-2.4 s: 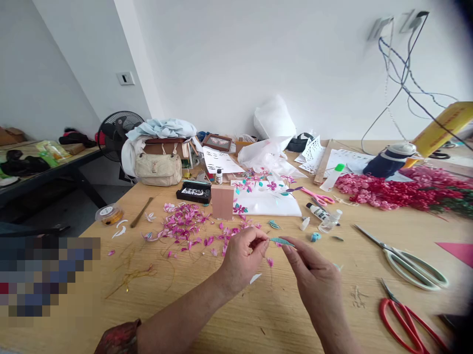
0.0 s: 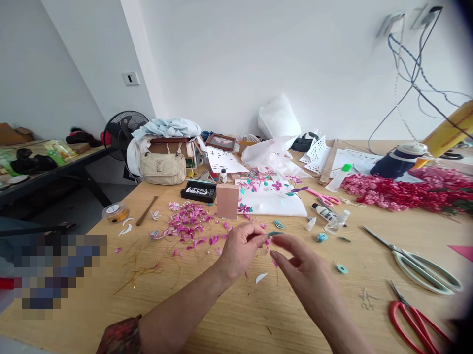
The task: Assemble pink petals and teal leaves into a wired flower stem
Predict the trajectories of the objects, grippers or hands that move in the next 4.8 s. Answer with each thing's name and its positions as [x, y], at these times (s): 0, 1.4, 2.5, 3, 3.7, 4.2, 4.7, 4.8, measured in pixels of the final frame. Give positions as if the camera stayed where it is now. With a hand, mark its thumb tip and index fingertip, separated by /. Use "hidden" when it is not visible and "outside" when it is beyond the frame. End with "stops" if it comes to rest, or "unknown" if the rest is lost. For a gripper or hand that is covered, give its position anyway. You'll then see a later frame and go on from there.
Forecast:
teal thread-wrapped leaf on wire: [274, 234] [279, 242] [286, 260] [278, 241] [277, 244] [290, 257] [290, 262] [295, 262]
left hand: [266, 236]/[266, 241] [270, 243]/[271, 244] [273, 259]/[271, 261] [267, 243]/[266, 247] [269, 246]/[267, 250] [276, 254]/[276, 260] [278, 257]/[280, 266] [280, 257]/[280, 263]
right hand: [276, 250]/[271, 244] [272, 244]/[271, 248] [279, 245]/[280, 255] [264, 251]/[262, 264] [265, 254]/[265, 268] [277, 243]/[280, 255] [279, 247]/[281, 261] [280, 243]/[283, 255]

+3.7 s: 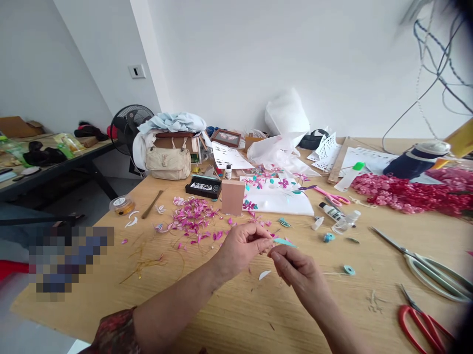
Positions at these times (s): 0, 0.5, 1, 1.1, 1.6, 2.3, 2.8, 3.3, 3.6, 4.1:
teal thread-wrapped leaf on wire: [283, 242] [297, 256] [297, 261] [302, 261] [284, 230] [281, 225] [275, 201] [273, 187] stops
left hand: [276, 244]/[273, 248] [283, 252]/[282, 258] [284, 255]/[286, 264] [287, 255]/[286, 262] [272, 233]/[278, 240] [290, 233]/[275, 228] [280, 205]/[274, 207] [284, 193]/[274, 199] [282, 190]/[273, 197] [284, 188]/[277, 197]
right hand: [271, 252]/[270, 266] [284, 241]/[286, 254] [286, 246]/[287, 260] [287, 241]/[290, 254] [278, 234]/[274, 235] [280, 228]/[277, 237] [281, 213]/[276, 219] [296, 206]/[286, 209] [291, 209]/[277, 211] [282, 211]/[275, 213]

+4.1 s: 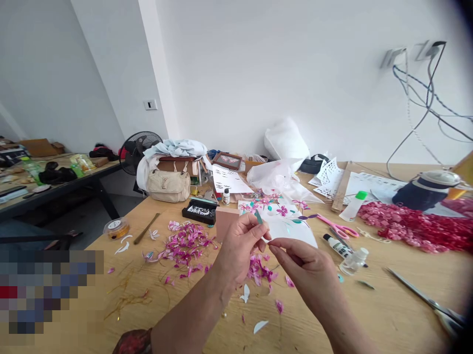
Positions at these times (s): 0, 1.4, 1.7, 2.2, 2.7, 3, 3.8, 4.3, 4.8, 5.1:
teal thread-wrapped leaf on wire: [259, 218] [263, 222] [262, 221] [258, 219] [262, 221] [263, 221] [250, 214] [250, 214] [261, 222] [268, 227]
left hand: [270, 223]/[265, 232] [274, 225]/[268, 231] [272, 224]/[267, 232] [269, 223]/[266, 230] [273, 225]/[269, 232] [272, 225]/[270, 233] [261, 217]/[258, 225] [260, 216]/[256, 225] [274, 225]/[265, 236] [281, 231]/[272, 239]
right hand: [272, 247]/[266, 248] [284, 250]/[277, 256] [284, 251]/[278, 261] [280, 249]/[274, 244] [283, 248]/[276, 252] [285, 250]/[280, 259] [269, 249]/[266, 255] [259, 250]/[263, 266] [281, 250]/[279, 244] [285, 246]/[275, 250]

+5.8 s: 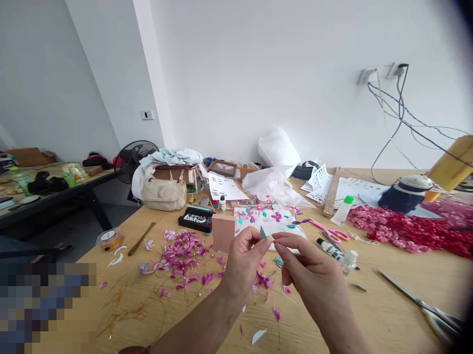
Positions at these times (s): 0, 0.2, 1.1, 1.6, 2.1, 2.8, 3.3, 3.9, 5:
teal thread-wrapped leaf on wire: [263, 233] [265, 233] [265, 237] [255, 229] [263, 233] [254, 228] [260, 232] [267, 239] [264, 235]
left hand: [271, 236]/[265, 247] [272, 235]/[266, 246] [273, 239]/[271, 248] [265, 230]/[260, 241] [274, 235]/[267, 248] [262, 229]/[257, 241] [270, 233]/[262, 245] [276, 238]/[272, 251] [276, 236]/[269, 248]
right hand: [276, 244]/[271, 248] [276, 240]/[272, 245] [277, 236]/[278, 247] [283, 253]/[271, 240] [283, 250]/[273, 249] [292, 253]/[293, 248] [278, 252]/[267, 245] [279, 245]/[280, 255] [286, 256]/[273, 250]

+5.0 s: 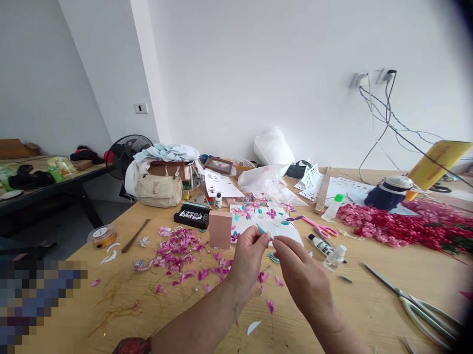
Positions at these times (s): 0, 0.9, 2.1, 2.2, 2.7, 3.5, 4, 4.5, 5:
teal thread-wrapped leaf on wire: [262, 231] [259, 228] [268, 237] [266, 236] [255, 228] [252, 232] [254, 232] [257, 236] [260, 239]
left hand: [273, 232]/[266, 244] [265, 230]/[260, 241] [276, 236]/[271, 250] [274, 234]/[268, 248] [263, 228]/[258, 241] [262, 231]/[258, 244] [260, 231]/[261, 240] [269, 240]/[267, 249] [271, 244]/[272, 248]
right hand: [282, 250]/[269, 245] [282, 256]/[283, 255] [279, 238]/[280, 248] [285, 239]/[285, 246] [259, 253]/[261, 250] [251, 251]/[249, 254] [271, 259]/[270, 271] [273, 250]/[276, 260] [270, 242]/[273, 252]

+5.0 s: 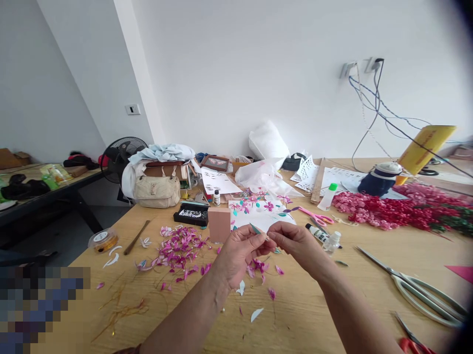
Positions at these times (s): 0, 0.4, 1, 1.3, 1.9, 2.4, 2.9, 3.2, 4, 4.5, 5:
teal thread-wrapped leaf on wire: [257, 230] [260, 232] [255, 225] [259, 226] [275, 232] [289, 231] [301, 238] [298, 231] [281, 232] [287, 234] [285, 233]
left hand: [268, 234]/[268, 238] [272, 236]/[274, 244] [264, 226]/[264, 234] [268, 227]/[267, 236] [277, 239]/[275, 242] [276, 243]/[269, 243] [295, 238]/[284, 240] [298, 244]/[301, 225] [285, 235]/[291, 235] [297, 239]/[290, 239] [294, 236]/[297, 235]
right hand: [267, 233]/[270, 243] [261, 239]/[264, 249] [269, 245]/[258, 230] [273, 243]/[264, 234] [286, 234]/[283, 241] [304, 232]/[301, 241] [315, 238]/[310, 245] [314, 234]/[309, 238] [294, 229]/[289, 237] [303, 230]/[298, 239] [299, 231]/[295, 240]

